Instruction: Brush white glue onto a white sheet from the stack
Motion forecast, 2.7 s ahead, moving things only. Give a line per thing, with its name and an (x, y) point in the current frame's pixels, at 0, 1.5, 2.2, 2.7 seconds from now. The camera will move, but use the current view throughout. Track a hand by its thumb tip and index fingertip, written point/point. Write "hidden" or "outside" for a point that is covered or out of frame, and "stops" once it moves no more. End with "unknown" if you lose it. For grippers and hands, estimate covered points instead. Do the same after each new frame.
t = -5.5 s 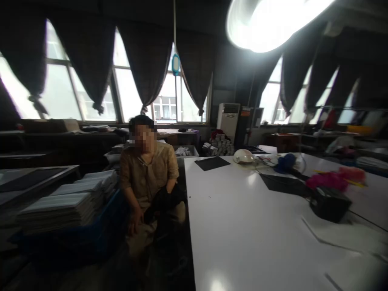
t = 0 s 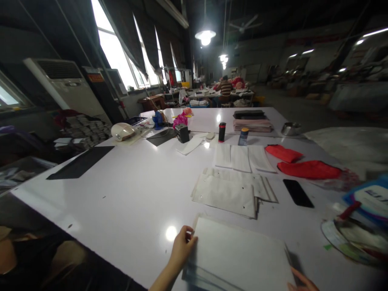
stack of wide white sheets: (238, 257) (239, 266) (238, 265) (235, 252)
left hand: (195, 237)/(192, 233) (192, 242)/(190, 241) (231, 259)/(231, 240) (221, 255)/(223, 231)

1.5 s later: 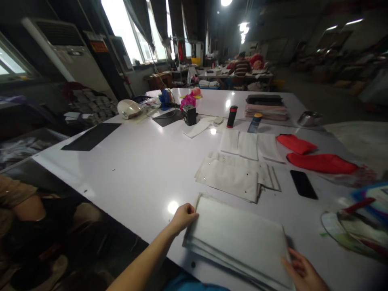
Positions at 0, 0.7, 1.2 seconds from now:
stack of wide white sheets: (238, 240) (237, 239) (235, 228)
left hand: (195, 215)/(194, 215) (231, 234)/(232, 218) (221, 229)/(225, 210)
right hand: (284, 257)/(289, 253) (282, 254)/(282, 237) (245, 237)/(250, 219)

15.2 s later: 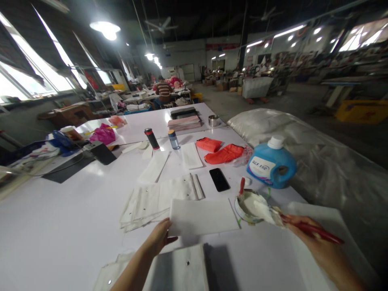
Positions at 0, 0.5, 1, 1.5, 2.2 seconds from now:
narrow white sheet: (203, 217) (203, 216) (202, 217) (193, 217) (184, 210)
wide red-handled glue brush: (297, 225) (273, 221) (250, 218) (208, 208) (205, 211)
left hand: (174, 225)/(176, 221) (173, 228)/(171, 222) (171, 229)/(169, 222) (162, 232)/(164, 221) (152, 231)/(152, 220)

